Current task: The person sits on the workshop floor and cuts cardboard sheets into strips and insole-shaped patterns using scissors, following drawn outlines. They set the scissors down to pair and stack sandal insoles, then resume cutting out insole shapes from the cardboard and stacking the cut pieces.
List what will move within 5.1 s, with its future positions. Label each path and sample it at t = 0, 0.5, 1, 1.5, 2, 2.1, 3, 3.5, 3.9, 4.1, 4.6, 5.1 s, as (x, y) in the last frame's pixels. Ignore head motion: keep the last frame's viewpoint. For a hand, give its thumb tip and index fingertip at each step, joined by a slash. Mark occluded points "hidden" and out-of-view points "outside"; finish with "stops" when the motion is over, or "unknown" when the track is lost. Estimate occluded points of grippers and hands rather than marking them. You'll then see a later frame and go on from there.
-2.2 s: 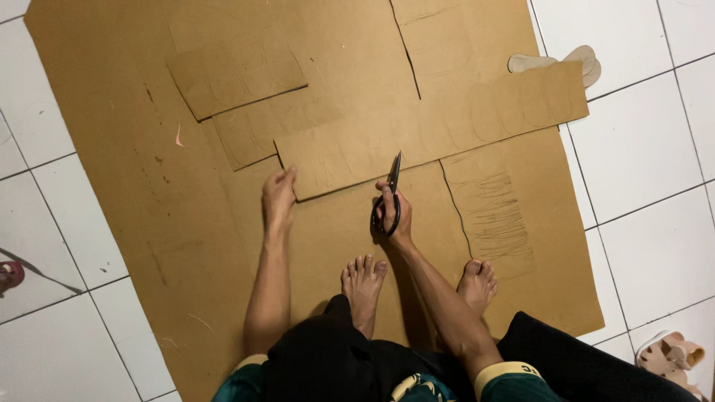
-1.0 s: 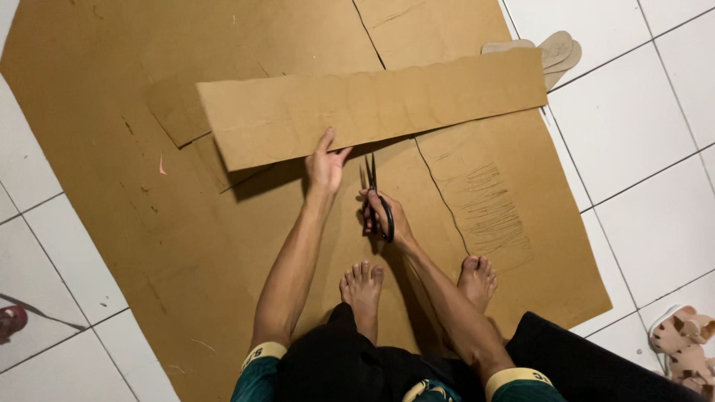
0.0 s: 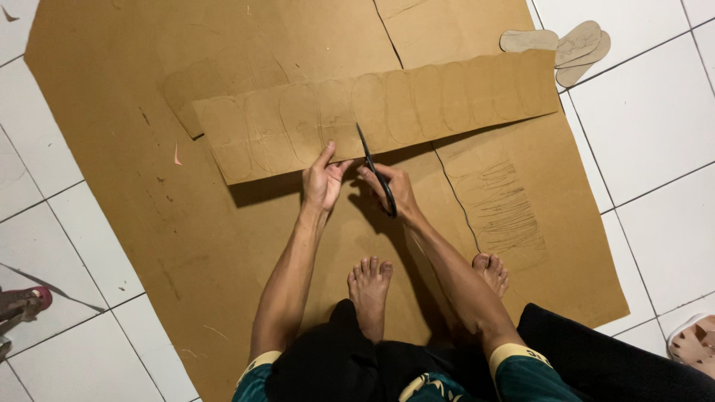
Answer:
black scissors: (373, 172) (372, 169) (372, 166) (373, 161) (376, 164) (385, 170) (397, 172) (383, 194) (371, 171) (371, 170) (374, 172) (370, 168)
cardboard strip with insole outlines: (380, 112) (377, 122) (383, 126) (388, 136) (450, 133) (450, 133) (366, 136) (320, 101) (330, 102) (328, 102) (333, 118) (320, 118)
rectangular cardboard piece: hidden hidden hidden hidden (233, 130) (231, 102) (227, 94) stops
left hand: (331, 144)/(334, 133) (330, 148)/(333, 140) (334, 156)/(336, 146) (341, 163)/(347, 158) (300, 130)/(310, 127) (302, 127)/(310, 122) (312, 161)/(320, 154) (324, 126)/(326, 118) (322, 134)/(329, 129) (321, 136)/(326, 130) (328, 147)/(334, 140) (325, 142)/(332, 136)
right hand: (364, 172)/(361, 176) (365, 164)/(362, 165) (362, 161)/(361, 177) (365, 154)/(360, 173) (367, 158)/(363, 168) (380, 166)/(371, 171) (386, 177)/(410, 151) (375, 191)/(370, 195) (360, 170)/(354, 158) (361, 171)/(356, 165) (364, 172)/(358, 170) (366, 164)/(360, 156)

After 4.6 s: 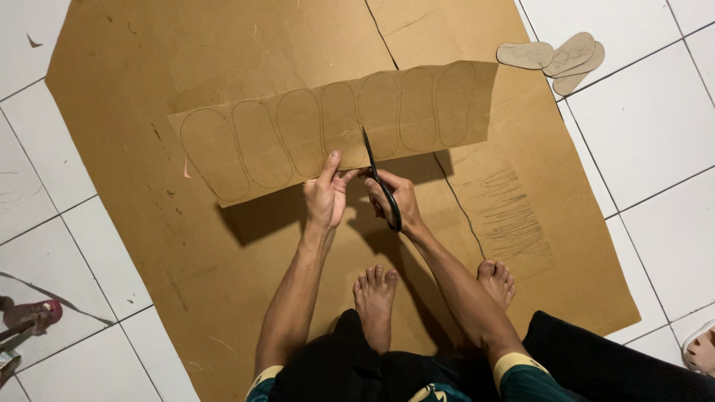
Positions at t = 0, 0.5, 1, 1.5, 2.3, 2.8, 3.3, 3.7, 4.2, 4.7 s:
black scissors: (378, 181) (374, 176) (379, 169) (387, 167) (456, 148) (494, 156) (507, 159) (506, 157) (473, 160) (450, 152)
cardboard strip with insole outlines: (337, 128) (325, 128) (336, 138) (349, 153) (401, 160) (428, 166) (450, 155) (441, 157) (409, 171) (381, 163)
rectangular cardboard piece: (242, 101) (242, 101) (242, 101) (242, 101) (242, 101) (226, 105) (246, 101) (282, 139) (280, 131) (280, 131)
rectangular cardboard piece: hidden hidden hidden hidden (384, 144) (421, 158) (447, 143) (436, 144) (406, 164) (381, 160)
rectangular cardboard piece: (205, 103) (205, 103) (205, 103) (205, 103) (205, 103) (198, 100) (216, 85) (273, 137) (278, 142) (278, 142)
rectangular cardboard piece: (259, 174) (259, 174) (259, 174) (259, 174) (259, 174) (259, 174) (259, 174) (264, 172) (270, 171) (317, 167)
left hand: (333, 158)/(338, 151) (330, 153)/(336, 147) (339, 160)/(344, 153) (351, 176)/(356, 169) (350, 162)/(320, 145) (230, 126)/(172, 131) (208, 108)/(189, 106) (290, 164)/(240, 147) (329, 184)/(302, 166) (335, 173)/(313, 156)
right hand: (368, 181)/(362, 179) (370, 173)/(364, 166) (370, 165)/(367, 182) (382, 161)/(377, 183) (442, 145)/(456, 146) (474, 162)/(488, 149) (495, 158)/(500, 151) (491, 160)/(493, 149) (456, 166)/(462, 155) (432, 157)/(443, 149)

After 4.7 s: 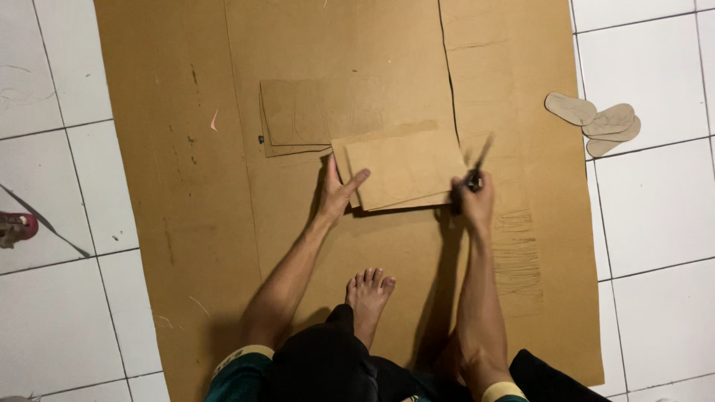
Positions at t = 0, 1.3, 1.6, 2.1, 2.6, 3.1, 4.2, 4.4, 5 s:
black scissors: (473, 179) (401, 46) outside outside (426, 101) (553, 251) (601, 279) (625, 295) (536, 209)
cardboard strip with insole outlines: (411, 171) (329, 58) hidden hidden hidden hidden hidden hidden hidden
long cardboard strip with scribbled end: (487, 112) (487, 112) (487, 112) (487, 112) (487, 112) (461, 129) (583, 154) (619, 196) (516, 163)
rectangular cardboard piece: (407, 168) (330, 53) (332, 67) (335, 82) hidden hidden hidden hidden hidden
squarish cardboard piece: hidden outside outside (356, 23) (336, 40) stops
left hand: (362, 168)/(343, 145) (298, 69)/(266, 65) (301, 69)/(271, 58) (287, 67)/(273, 62) (292, 65)/(272, 51) (451, 121)/(434, 120) (636, 129)/(630, 84) (662, 205)/(647, 192) (373, 175)/(366, 164)
right hand: (455, 179)/(467, 174) (384, 45)/(401, 34) outside outside (420, 109)/(427, 87) (548, 258)/(560, 244) (587, 261)/(608, 271) (607, 276)/(624, 287) (522, 193)/(535, 199)

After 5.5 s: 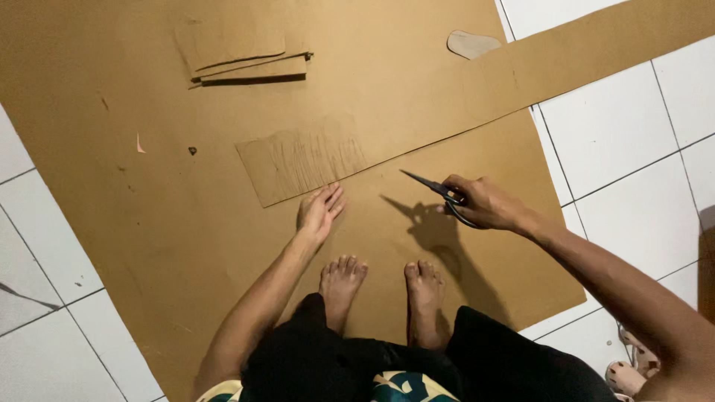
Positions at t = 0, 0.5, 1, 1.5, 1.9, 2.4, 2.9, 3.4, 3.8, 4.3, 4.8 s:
black scissors: (447, 194) (382, 211) (474, 151) (656, 46) (664, 93) (455, 153) (436, 202) (404, 209) (352, 229) (350, 207) (350, 209)
long cardboard strip with scribbled end: (492, 89) (473, 85) (469, 122) (502, 45) (403, 96) (454, 174) (452, 154) (469, 153) stops
left hand: (334, 188)/(338, 186) (321, 154)/(319, 146) (326, 224)/(344, 225) outside (281, 94)/(290, 84) (352, 172)/(357, 170) (339, 171)/(349, 163) (324, 161)/(333, 157) (335, 160)/(337, 155) (332, 163)/(334, 153) (332, 167)/(330, 161)
right hand: (441, 210)/(451, 193) (371, 220)/(380, 211) (458, 134)/(464, 147) (608, 101)/(616, 25) (697, 104)/(659, 82) (433, 156)/(453, 142) (430, 185)/(439, 188) (393, 202)/(398, 204) (348, 222)/(342, 226) (343, 200)/(337, 199) (339, 204)/(337, 213)

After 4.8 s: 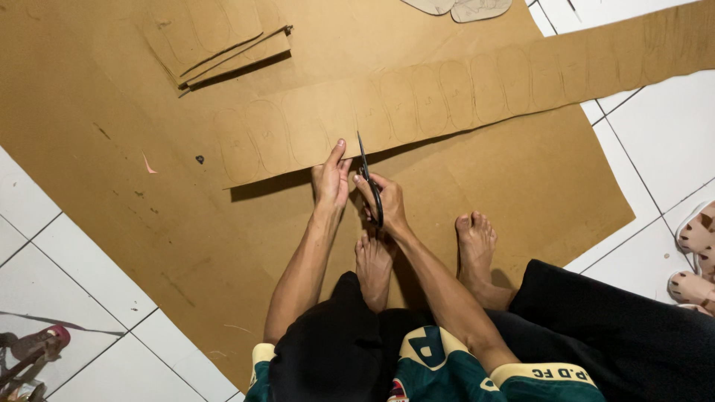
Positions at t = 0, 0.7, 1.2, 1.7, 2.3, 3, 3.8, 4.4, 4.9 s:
black scissors: (369, 181) (366, 162) (365, 158) (361, 137) (403, 158) (410, 183) (391, 154) (395, 150) (392, 137)
long cardboard strip with scribbled end: (475, 89) (472, 94) (468, 92) (466, 92) (539, 79) (478, 95) (464, 80) (459, 87) (458, 90)
left hand: (340, 142)/(337, 136) (333, 150)/(337, 146) (333, 151)/(333, 146) (330, 156)/(331, 148) (350, 146)/(345, 148) (354, 146)/(350, 142) (361, 110)/(363, 102) (361, 126)/(362, 118) (358, 132)/(361, 124)
right hand: (357, 178)/(357, 188) (360, 155)/(355, 172) (354, 152)/(355, 171) (349, 133)/(349, 153) (388, 157)/(393, 154) (404, 174)/(394, 185) (387, 146)/(375, 149) (386, 145)/(380, 159) (386, 129)/(383, 150)

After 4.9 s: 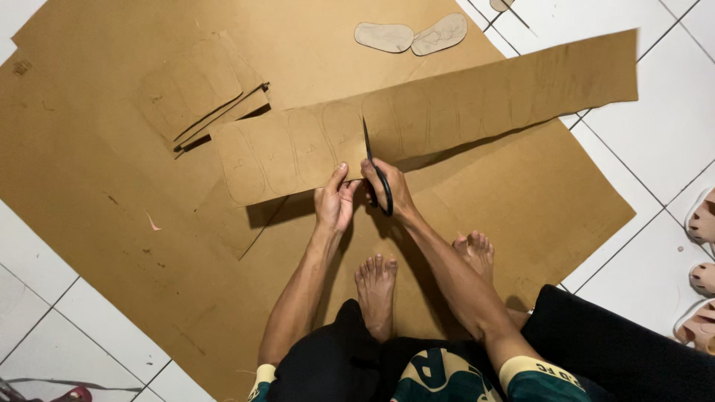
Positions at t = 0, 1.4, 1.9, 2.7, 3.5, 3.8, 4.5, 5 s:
black scissors: (373, 168) (412, 167) (416, 170) (361, 202) (358, 186) (359, 186) (355, 186) (356, 170)
long cardboard strip with scribbled end: (430, 115) (477, 120) (393, 142) (352, 114) (352, 121) (352, 120) (348, 130) (351, 131)
left hand: (342, 167)/(344, 159) (362, 165)/(352, 171) (260, 201)/(270, 186) (322, 141)/(320, 133) (325, 151)/(327, 147) (325, 151)/(326, 148) (323, 163)/(328, 160) (326, 165)/(330, 161)
right hand: (365, 161)/(367, 181) (399, 167)/(414, 156) (401, 161)/(413, 158) (351, 200)/(347, 207) (350, 181)/(341, 184) (348, 184)/(350, 199) (349, 181)/(344, 187) (344, 164)/(348, 187)

